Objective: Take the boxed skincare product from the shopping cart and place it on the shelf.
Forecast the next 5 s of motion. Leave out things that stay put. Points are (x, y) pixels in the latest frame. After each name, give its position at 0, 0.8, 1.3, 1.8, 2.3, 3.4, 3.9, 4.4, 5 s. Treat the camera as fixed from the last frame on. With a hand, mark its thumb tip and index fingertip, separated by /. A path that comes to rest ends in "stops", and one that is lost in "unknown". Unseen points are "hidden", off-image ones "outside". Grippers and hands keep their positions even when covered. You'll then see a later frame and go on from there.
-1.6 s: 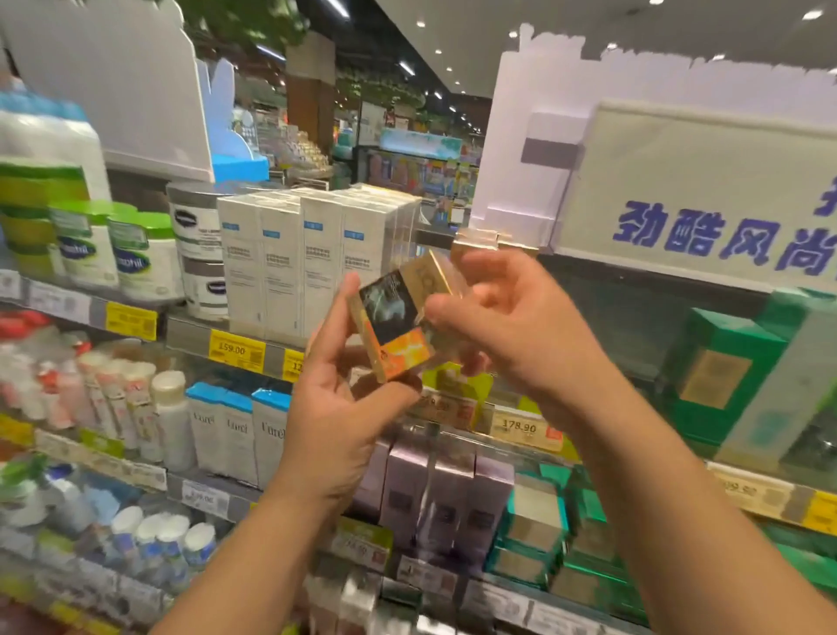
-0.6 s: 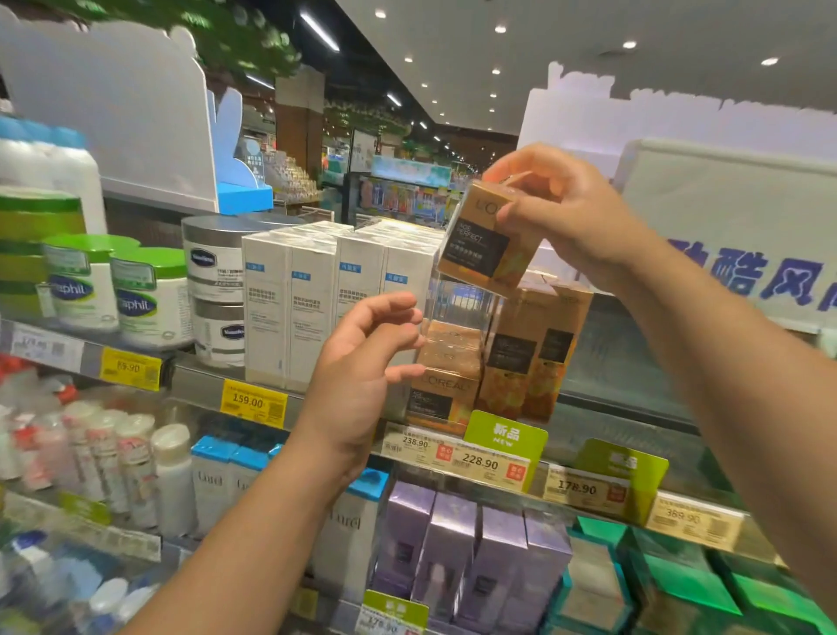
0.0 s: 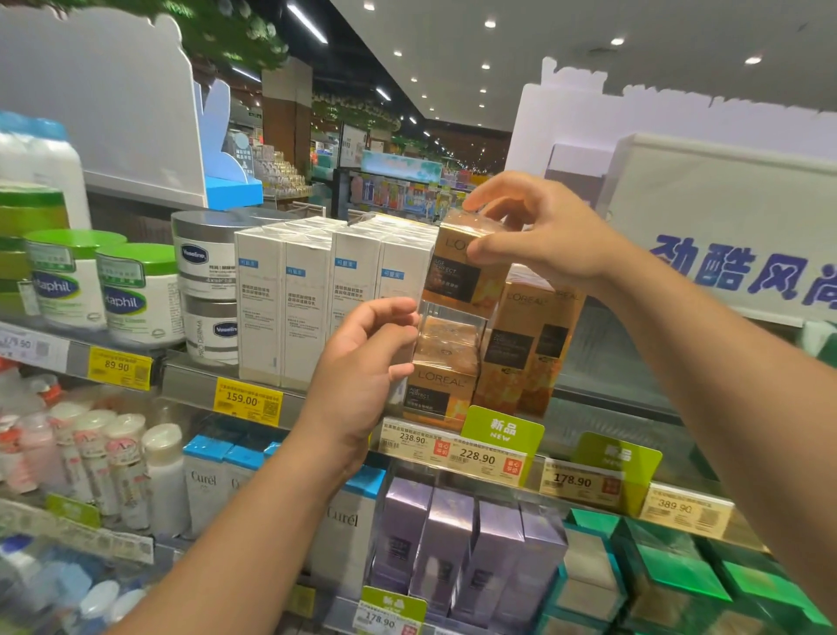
small gold L'Oreal box: (468, 266) (453, 322) stops
left hand: (409, 328)/(419, 306) (401, 353)/(410, 334) (403, 355)/(414, 337) (390, 338)/(405, 333) (359, 423)/(398, 382) unknown
right hand: (463, 247)/(462, 208) (445, 304)/(452, 272) (445, 304)/(445, 276) (466, 256)/(465, 237) (503, 393)/(512, 329) unknown

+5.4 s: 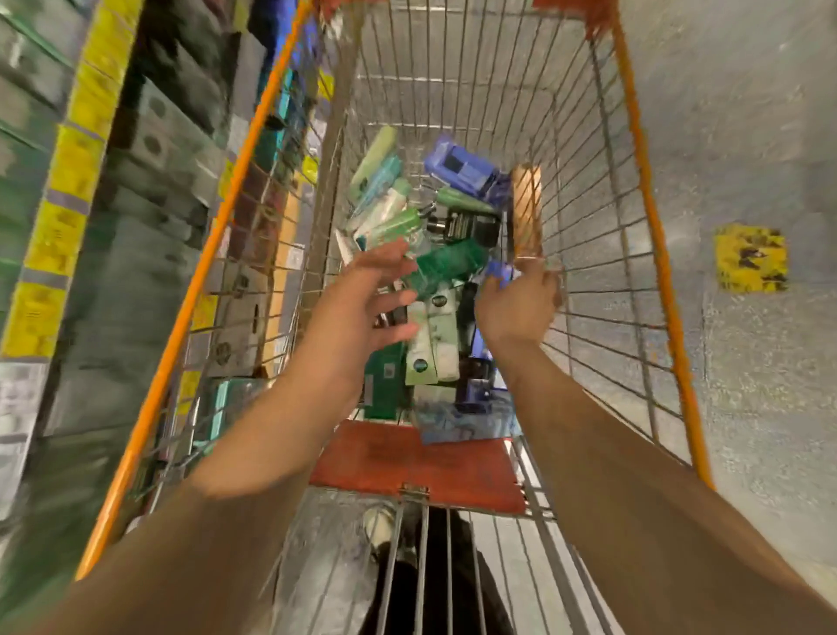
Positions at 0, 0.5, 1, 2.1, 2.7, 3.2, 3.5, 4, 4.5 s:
tall gold L'Oreal box: (526, 216) (524, 216) (513, 228) outside hidden hidden hidden hidden hidden
left hand: (411, 257)/(413, 247) (394, 273)/(398, 261) (391, 281)/(397, 273) outside unknown
right hand: (496, 277)/(519, 268) (487, 256)/(522, 239) (493, 261)/(511, 246) outside unknown

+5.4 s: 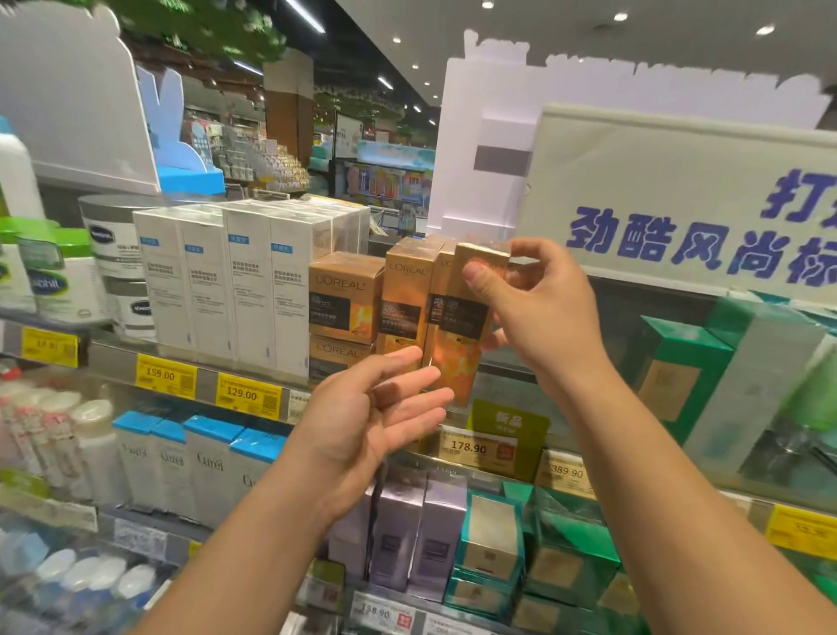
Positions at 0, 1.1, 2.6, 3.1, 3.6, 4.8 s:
left hand: (407, 363)/(422, 352) (387, 362)/(407, 358) outside unknown
right hand: (469, 263)/(497, 247) (445, 325)/(475, 306) unknown

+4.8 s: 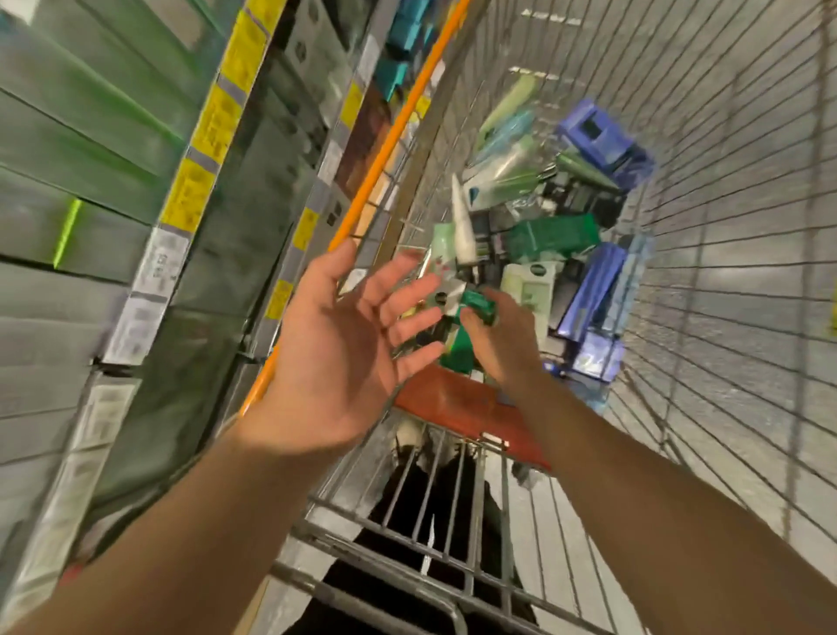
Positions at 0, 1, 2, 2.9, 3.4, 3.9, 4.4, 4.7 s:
green box with gold label: (467, 330) (481, 267) hidden hidden hidden hidden hidden hidden
left hand: (359, 254)/(426, 266) (391, 219)/(417, 212) unknown
right hand: (462, 308)/(479, 292) (505, 206)/(526, 178) unknown

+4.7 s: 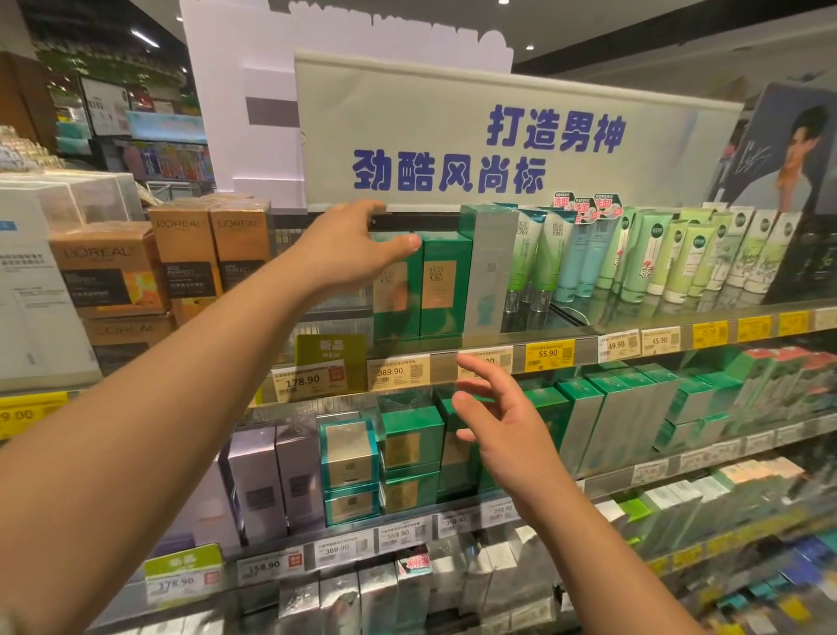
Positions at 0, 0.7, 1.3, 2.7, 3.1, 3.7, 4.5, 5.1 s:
green box with gold label: hidden hidden hidden outside outside outside outside (596, 497)
left hand: (421, 234)/(390, 199) (539, 310)/(503, 251) outside outside outside outside outside (595, 559)/(573, 495)
right hand: (456, 389)/(458, 352) (585, 455)/(583, 426) outside outside outside outside outside (616, 420)/(588, 401)

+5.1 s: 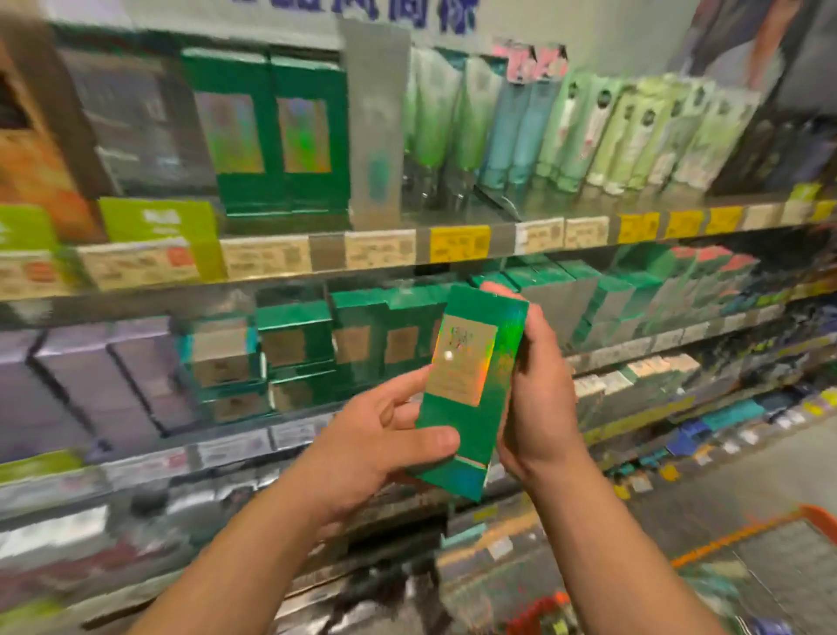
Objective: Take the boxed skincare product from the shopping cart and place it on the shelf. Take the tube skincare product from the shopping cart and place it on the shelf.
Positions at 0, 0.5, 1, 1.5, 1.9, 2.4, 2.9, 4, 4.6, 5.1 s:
green box with gold label: (468, 390) (249, 287) (55, 43) (74, 38) (129, 98) (144, 127) (151, 127) (28, 87) hidden hidden
left hand: (452, 452)/(455, 389) (262, 356)/(240, 273) (98, 154)/(50, 48) (80, 159)/(2, 43) (90, 173)/(23, 63) (114, 164)/(58, 64) (124, 174)/(73, 74) (179, 230)/(188, 134) (581, 518)/(549, 398) outside
right hand: (504, 309)/(477, 288) (231, 215)/(265, 176) outside outside (129, 63)/outside (135, 84)/(146, 34) (140, 83)/(133, 26) (258, 205)/(262, 141) (561, 588)/(574, 503) outside

